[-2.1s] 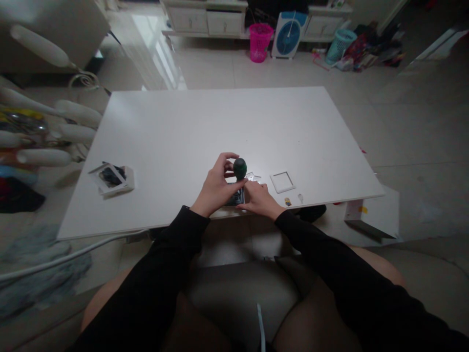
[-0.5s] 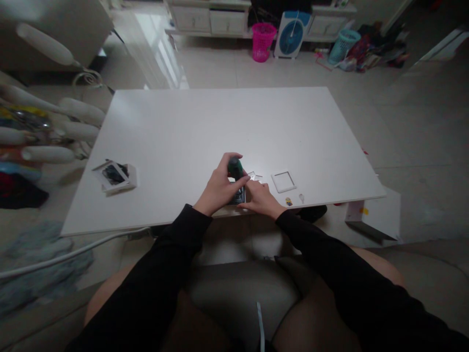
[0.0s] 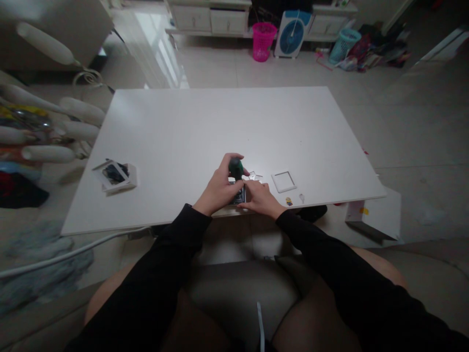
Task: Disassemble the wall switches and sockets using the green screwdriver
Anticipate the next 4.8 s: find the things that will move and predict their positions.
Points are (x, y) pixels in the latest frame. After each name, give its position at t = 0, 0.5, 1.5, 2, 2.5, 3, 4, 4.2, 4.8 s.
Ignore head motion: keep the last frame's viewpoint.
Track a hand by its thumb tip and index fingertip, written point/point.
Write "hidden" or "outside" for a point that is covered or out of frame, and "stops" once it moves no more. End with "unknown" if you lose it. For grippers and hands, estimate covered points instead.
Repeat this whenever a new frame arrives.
left hand: (243, 181)/(244, 161) (243, 178)/(242, 160) (245, 179)/(245, 159) (246, 180)/(244, 166) (246, 180)/(244, 163) (245, 181)/(244, 164) (245, 183)/(250, 167) (248, 180)/(246, 170) (242, 182)/(248, 163)

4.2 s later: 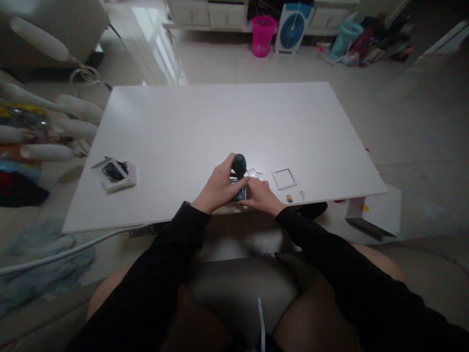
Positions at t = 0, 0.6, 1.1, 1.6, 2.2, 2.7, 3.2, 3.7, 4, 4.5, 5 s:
green-handled screwdriver: (240, 168) (237, 170) (239, 167) (239, 167) (223, 154) (220, 164) (226, 179) (230, 182) (233, 183) (226, 168) (210, 154)
square switch base with dark mechanism: (237, 193) (236, 192) (236, 192) (236, 191) (235, 191) (238, 190) (239, 191) (244, 191) (248, 190) stops
left hand: (247, 178)/(245, 168) (241, 179)/(247, 160) (244, 177)/(244, 164) (239, 178)/(246, 165) (233, 158)/(225, 142) (222, 175)/(218, 168) (229, 187)/(226, 180) (239, 189)/(230, 182) (243, 190)/(236, 183) (236, 170)/(229, 166) (213, 143)/(207, 139)
right hand: (239, 202)/(240, 181) (238, 203)/(240, 181) (238, 203)/(239, 180) (237, 203)/(239, 181) (241, 202)/(242, 182) (271, 188)/(271, 183) (270, 186)/(270, 187) (271, 184)/(269, 184) (270, 182)/(266, 183) (261, 181)/(258, 183) (252, 183)/(252, 184)

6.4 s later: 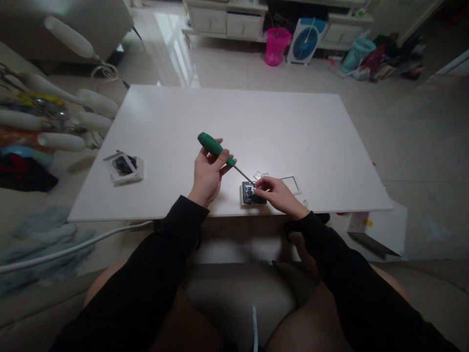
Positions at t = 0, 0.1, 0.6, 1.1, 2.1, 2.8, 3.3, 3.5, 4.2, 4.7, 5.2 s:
green-handled screwdriver: (222, 154) (222, 155) (228, 156) (231, 157) (238, 161) (240, 163) (240, 163) (240, 163) (242, 164) stops
left hand: (229, 150)/(221, 141) (230, 150)/(221, 141) (240, 159)/(231, 143) (244, 162)/(232, 143) (250, 169)/(240, 153) (250, 170)/(242, 155) (251, 170)/(243, 155) (251, 171)/(243, 156) (250, 172)/(246, 157) (252, 174)/(248, 160) (250, 175)/(249, 155)
right hand: (253, 191)/(255, 190) (253, 192)/(255, 190) (258, 207)/(255, 185) stops

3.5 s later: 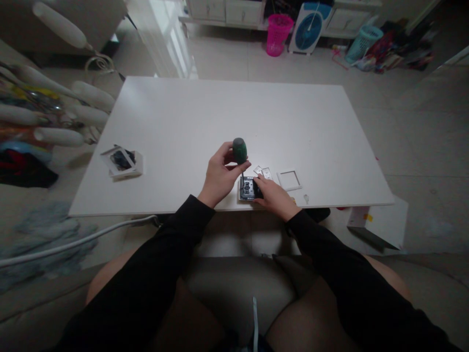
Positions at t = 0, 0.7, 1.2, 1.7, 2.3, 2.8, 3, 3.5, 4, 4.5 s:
green-handled screwdriver: (240, 156) (242, 158) (244, 159) (244, 158) (240, 161) (243, 161) stops
left hand: (251, 164)/(243, 149) (251, 166)/(246, 151) (252, 168)/(248, 153) (251, 169)/(249, 148) (251, 170)/(248, 152) (247, 171)/(247, 150) (249, 171)/(248, 154) (251, 173)/(247, 154) (254, 173)/(245, 166) (247, 174)/(251, 152)

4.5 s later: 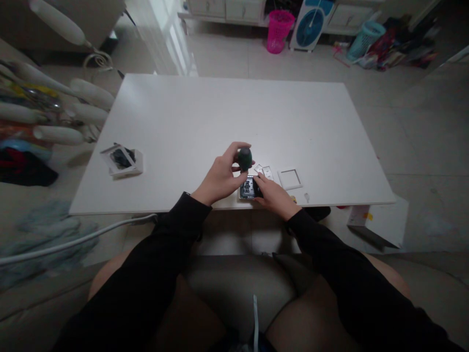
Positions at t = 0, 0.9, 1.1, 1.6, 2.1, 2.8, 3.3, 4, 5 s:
green-handled screwdriver: (244, 161) (242, 160) (240, 164) (248, 162) (241, 164) (237, 161) stops
left hand: (248, 173)/(252, 150) (244, 170)/(247, 150) (245, 173)/(248, 153) (250, 171)/(246, 152) (250, 170)/(246, 152) (246, 168)/(244, 150) (240, 166)/(241, 144) (243, 164)/(241, 147) (244, 164)/(240, 146)

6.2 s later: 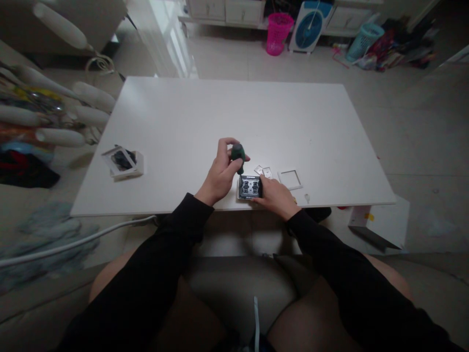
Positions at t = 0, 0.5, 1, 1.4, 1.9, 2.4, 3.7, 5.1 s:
left hand: (244, 163)/(241, 144) (246, 162)/(238, 144) (249, 164)/(241, 147) (247, 160)/(242, 145) (250, 161)/(245, 154) (243, 159)/(246, 148) (253, 168)/(251, 158) (240, 163)/(251, 144)

